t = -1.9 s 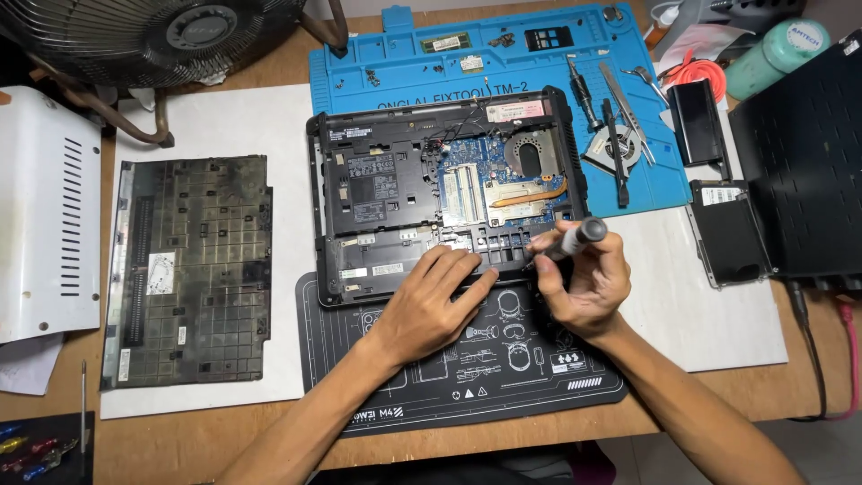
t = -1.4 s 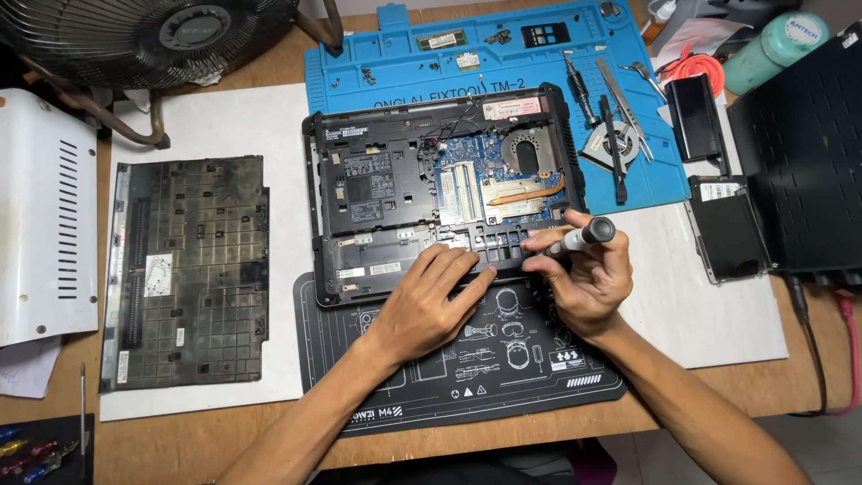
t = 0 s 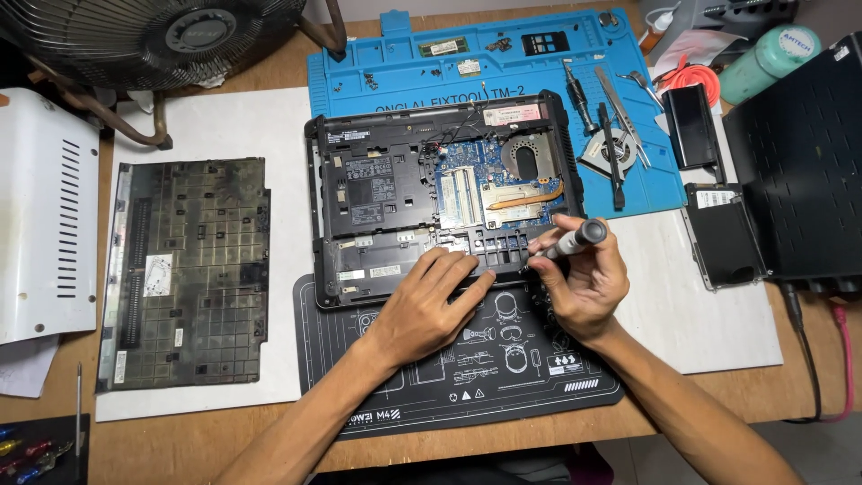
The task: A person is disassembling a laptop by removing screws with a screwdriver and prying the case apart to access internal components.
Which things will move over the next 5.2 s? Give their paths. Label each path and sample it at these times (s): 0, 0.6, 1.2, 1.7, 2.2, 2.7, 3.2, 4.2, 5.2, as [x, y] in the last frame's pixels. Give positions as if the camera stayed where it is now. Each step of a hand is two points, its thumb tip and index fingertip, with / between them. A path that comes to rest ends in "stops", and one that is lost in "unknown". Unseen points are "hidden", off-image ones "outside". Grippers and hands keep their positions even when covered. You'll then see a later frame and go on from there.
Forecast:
black and silver precision screwdriver: [571, 242] [580, 245] [571, 242] [582, 248] [570, 240] [579, 241] [565, 245] [560, 280] [542, 303]
left hand: [480, 292]/[492, 274] [478, 292]/[492, 274] [478, 293]/[492, 275] [477, 293]/[492, 275] [479, 292]/[491, 276] [477, 291]/[491, 277] [478, 293]/[489, 277] [481, 289]/[477, 270] [423, 84]/[428, 85]
right hand: [529, 255]/[554, 219] [545, 259]/[563, 220] [530, 255]/[556, 218] [522, 260]/[557, 211] [569, 255]/[577, 206] [592, 248]/[567, 218] [542, 258]/[553, 236] [538, 287]/[555, 270] [518, 298]/[538, 289]

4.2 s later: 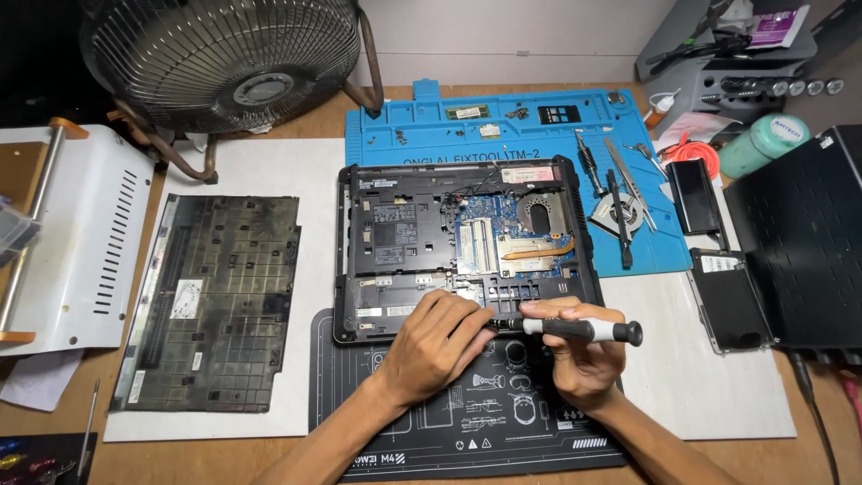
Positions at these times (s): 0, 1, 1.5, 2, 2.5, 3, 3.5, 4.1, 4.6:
black and silver precision screwdriver: [571, 329] [554, 350] [562, 355] [560, 339] [447, 266] [362, 311] [341, 342] [350, 329] [340, 307]
left hand: [494, 333]/[491, 314] [449, 142]/[454, 144] [451, 133]/[452, 129] [352, 160]/[363, 152] [343, 168]/[355, 157] stops
right hand: [550, 334]/[567, 318] [530, 344]/[550, 336] [534, 346]/[555, 336] [527, 327]/[553, 320] [429, 277]/[446, 240] [354, 329]/[340, 300] [342, 344]/[318, 334] [326, 344]/[327, 324] [329, 332]/[321, 318]

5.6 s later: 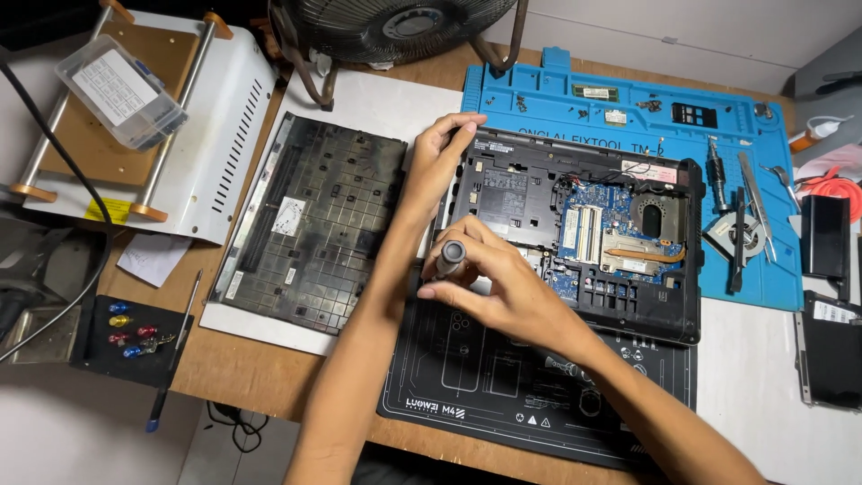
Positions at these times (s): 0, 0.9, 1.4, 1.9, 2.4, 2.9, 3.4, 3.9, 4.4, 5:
black and silver precision screwdriver: [448, 257] [460, 255] [464, 266] [452, 275] [440, 265] [451, 256] [453, 259] [543, 159] [594, 117] [792, 114]
left hand: [474, 123]/[487, 114] [472, 124]/[486, 115] [472, 127]/[487, 123] [472, 126]/[485, 121] [472, 126]/[487, 122] [471, 126]/[486, 121] [471, 126]/[485, 122] [481, 128]/[493, 120] [502, 150]/[506, 150] [502, 151]/[499, 150]
right hand: [425, 290]/[424, 268] [428, 294]/[431, 268] [435, 316]/[435, 297] [431, 318]/[425, 293] [434, 292]/[417, 259] [436, 291]/[427, 266] [434, 291]/[424, 268] [543, 165]/[557, 138] [606, 111]/[626, 97] [804, 91]/[827, 81]

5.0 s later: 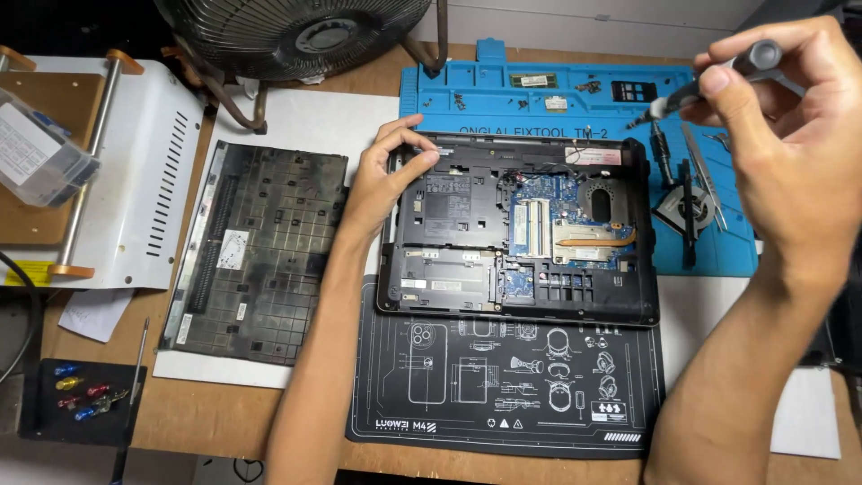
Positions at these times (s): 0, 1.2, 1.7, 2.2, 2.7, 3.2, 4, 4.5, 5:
black and silver precision screwdriver: [700, 89] [782, 101] [724, 104] [719, 100] [700, 90] [685, 64] [403, 69] [408, 72] [391, 68]
left hand: [435, 155]/[433, 154] [502, 87]/[508, 89] [409, 113]/[418, 111] [412, 115]/[426, 118] [406, 110]/[425, 118] [349, 101]/[399, 106] [389, 114]/[400, 107] [389, 114]/[400, 105] [391, 108]/[400, 86]
right hand: [708, 64]/[728, 52] [788, 80]/[800, 69] [747, 76]/[752, 66] [732, 78]/[741, 67] [691, 87]/[708, 66] [673, 53]/[715, 22] [388, 72]/[402, 62] [397, 72]/[409, 62] [377, 78]/[391, 25]

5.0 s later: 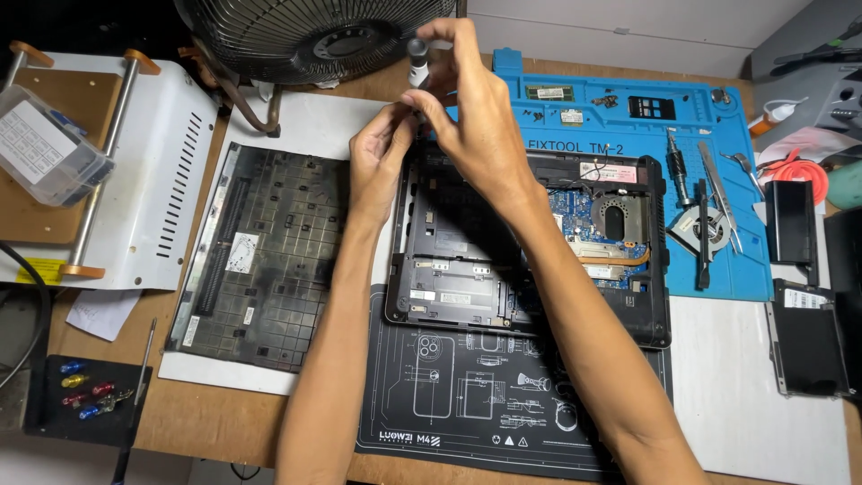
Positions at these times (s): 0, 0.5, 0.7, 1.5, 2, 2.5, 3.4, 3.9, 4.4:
left hand: [413, 118]/[422, 96] [424, 117]/[422, 107] [426, 122]/[422, 110] [419, 118]/[421, 90] [422, 119]/[423, 104] [428, 121]/[409, 108] [416, 120]/[412, 117] [412, 111]/[422, 115] [416, 111]/[427, 108]
right hand: [403, 90]/[421, 39] [410, 74]/[448, 57] [412, 69]/[442, 68] [405, 76]/[422, 65] [413, 71]/[418, 53] [406, 74]/[417, 51] [407, 82]/[414, 41] [413, 86]/[399, 34] [418, 78]/[409, 34]

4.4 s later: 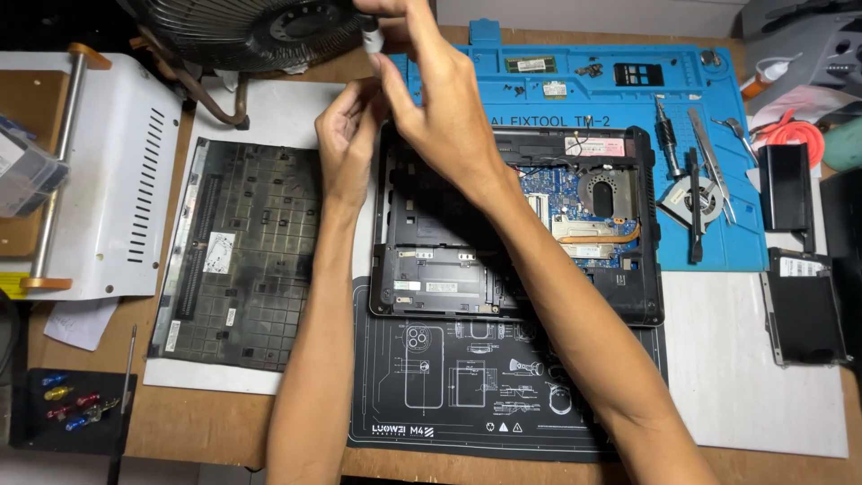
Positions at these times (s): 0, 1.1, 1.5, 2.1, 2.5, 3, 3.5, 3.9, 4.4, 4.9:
black and silver precision screwdriver: [374, 54] [385, 72] [384, 73] [388, 79] [384, 68] [400, 53] [435, 37] [411, 83] [411, 94] [416, 93]
left hand: [384, 94]/[396, 90] [380, 99]/[394, 85] [403, 107]/[388, 105] [412, 112]/[382, 113] [404, 112]/[383, 114] [381, 125]/[394, 104] [392, 110]/[399, 101] [392, 108]/[384, 94] [397, 111]/[388, 97] [397, 108]/[396, 98]
right hand: [380, 58]/[363, 8] [386, 40]/[390, 25] [385, 45]/[385, 26] [371, 51]/[393, 30] [366, 60]/[388, 20] [402, 35]/outside outside [390, 107]/[415, 98] [402, 118]/[419, 105] [412, 117]/[427, 106]

